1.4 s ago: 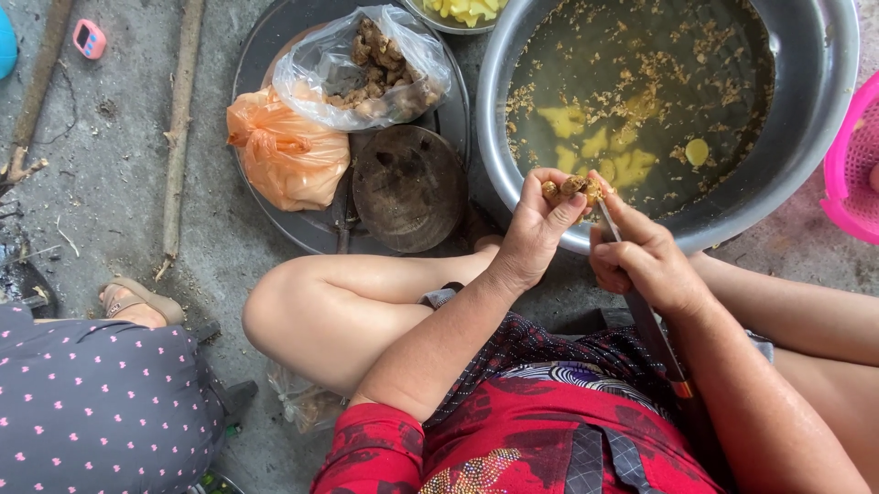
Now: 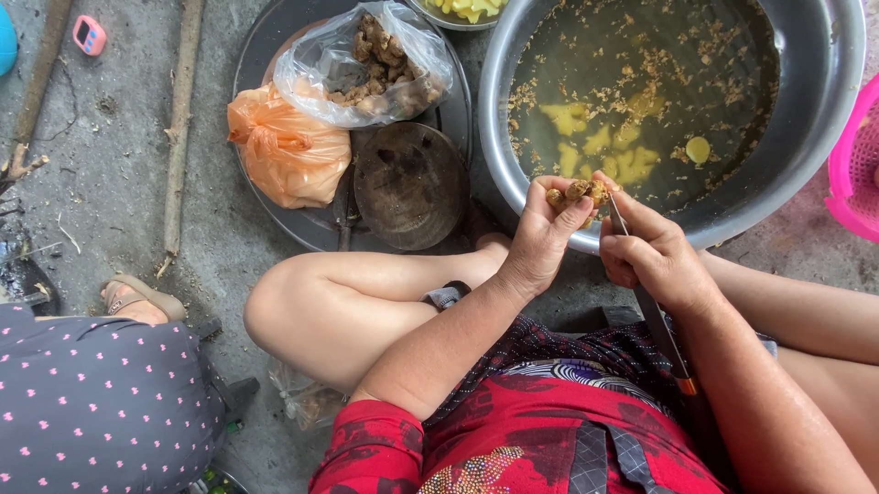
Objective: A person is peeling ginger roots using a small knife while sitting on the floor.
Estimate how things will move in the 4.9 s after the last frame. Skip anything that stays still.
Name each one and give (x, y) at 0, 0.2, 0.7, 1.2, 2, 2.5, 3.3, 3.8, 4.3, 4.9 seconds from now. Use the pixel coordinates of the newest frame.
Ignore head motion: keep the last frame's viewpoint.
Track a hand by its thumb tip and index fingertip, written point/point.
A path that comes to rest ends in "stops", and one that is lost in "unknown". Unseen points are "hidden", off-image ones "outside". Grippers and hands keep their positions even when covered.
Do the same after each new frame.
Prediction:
knobby partly peeled ginger piece: (581, 193) (579, 193) (581, 197) (579, 198) (579, 201) (575, 205) (581, 211) stops
knife with dark handle and brass collar: (661, 333) (658, 333) (657, 336) (657, 332) (665, 349) stops
left hand: (585, 199)/(570, 185) (587, 199)/(571, 185) (587, 206)/(572, 188) (586, 203)/(571, 186) (573, 183)/(571, 175) (570, 182)/(568, 188) (582, 196)/(572, 195) stops
right hand: (609, 240)/(600, 174) (604, 244)/(599, 172) (614, 251)/(606, 172) (615, 245)/(602, 172) (596, 244)/(608, 185) (604, 242)/(624, 177) (596, 239)/(605, 204) (595, 237)/(605, 209) (608, 242)/(622, 189) (596, 246)/(608, 207)

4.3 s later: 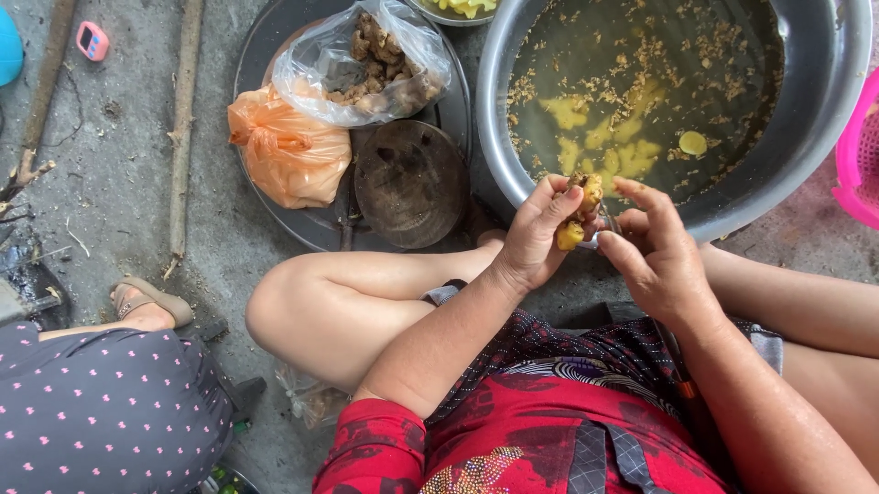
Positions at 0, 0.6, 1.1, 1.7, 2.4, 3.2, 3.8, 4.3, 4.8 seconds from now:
knobby partly peeled ginger piece: (581, 207) (580, 208) (584, 213) (577, 208) (577, 225) (568, 201) (579, 180) (583, 180) (583, 189)
knife with dark handle and brass collar: (670, 349) (669, 350) (669, 349) (668, 350) (671, 354) (652, 340) (660, 336) stops
left hand: (576, 188)/(573, 189) (579, 194)/(574, 193) (587, 201)/(580, 200) (580, 189)/(574, 193) (587, 199)/(580, 206) (566, 211)/(576, 192) (565, 199)/(580, 150) (577, 218)/(581, 166) (580, 212)/(588, 176)
right hand: (608, 240)/(622, 185) (597, 244)/(608, 204) (597, 236)/(612, 212) (599, 245)/(616, 180) (601, 239)/(610, 200) (610, 249)/(593, 192) (616, 237)/(620, 165) (612, 235)/(615, 167) (626, 226)/(614, 162)

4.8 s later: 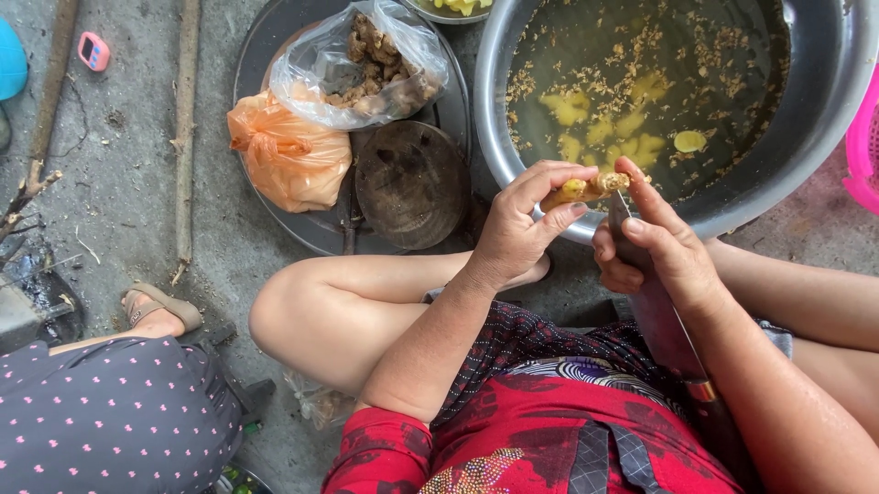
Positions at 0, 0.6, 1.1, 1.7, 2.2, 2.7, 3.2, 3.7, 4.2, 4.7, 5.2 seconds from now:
knobby partly peeled ginger piece: (586, 188) (591, 186) (580, 182) (573, 177) (565, 180) (582, 187) (587, 190) (555, 152) (582, 139) (603, 129) (599, 130)
knife with dark handle and brass collar: (665, 332) (666, 330) (668, 326) (662, 327) (674, 318) (663, 334) (666, 331) (684, 292) (688, 229) (684, 230) (688, 261)
left hand: (583, 211)/(591, 175) (591, 207)/(589, 170) (577, 196)/(582, 162) (566, 187)/(570, 139) (554, 189)/(548, 161) (578, 210)/(564, 178) (585, 215)/(572, 183) (556, 176)/(543, 141) (573, 146)/(577, 131) (596, 135)/(595, 122) (591, 144)/(584, 129)
right hand: (631, 225)/(618, 160) (631, 221)/(630, 153) (636, 213)/(619, 169) (631, 214)/(614, 164) (642, 207)/(621, 161) (602, 232)/(606, 166) (613, 228)/(613, 165) (649, 182)/(646, 143) (644, 159)/(665, 140) (648, 166)/(674, 134) (630, 176)/(661, 139)

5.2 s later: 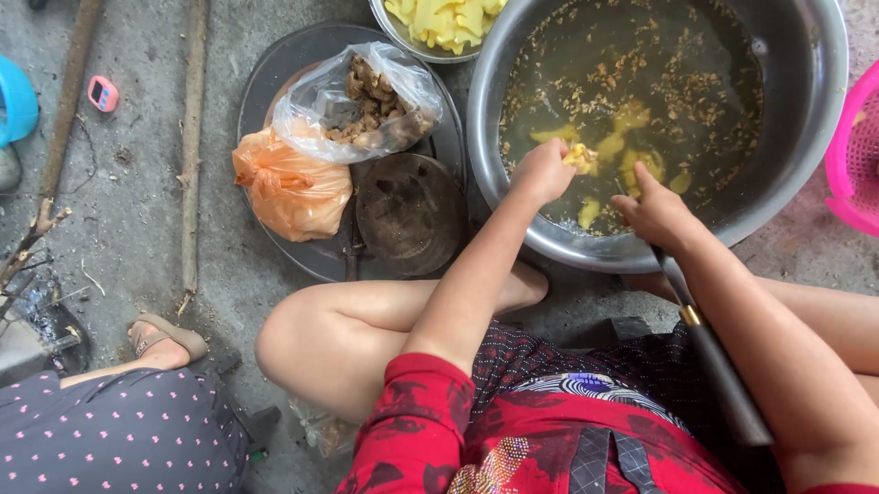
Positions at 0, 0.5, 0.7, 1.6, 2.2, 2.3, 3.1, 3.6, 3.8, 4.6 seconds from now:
knobby partly peeled ginger piece: (580, 159) (576, 201) (570, 208) (574, 212) (573, 216) (570, 219) (574, 213) (564, 215) stops
knife with dark handle and brass collar: (676, 281) (644, 347) (636, 352) (644, 353) (657, 354) (656, 354) (650, 355) stops
left hand: (573, 172)/(566, 158) (575, 224)/(569, 194) (569, 226)/(567, 196) (571, 229)/(572, 201) (565, 228)/(569, 203) (566, 228)/(567, 205) (571, 228)/(569, 203) (563, 226)/(571, 202) (561, 228)/(572, 203) (569, 235)/(575, 208)
right hand: (612, 202)/(639, 165) (591, 236)/(621, 182) (586, 244)/(610, 186) (598, 242)/(607, 188) (594, 247)/(598, 207) (592, 251)/(604, 204) (595, 248)/(619, 187) (583, 251)/(587, 197) stops

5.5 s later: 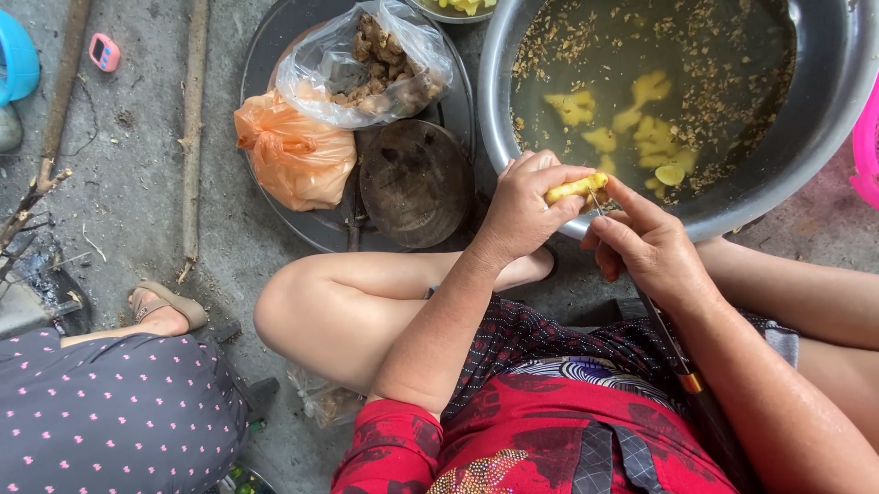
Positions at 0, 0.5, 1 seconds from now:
right hand: (605, 222)/(605, 175) (610, 217)/(623, 154) (612, 213)/(614, 162)

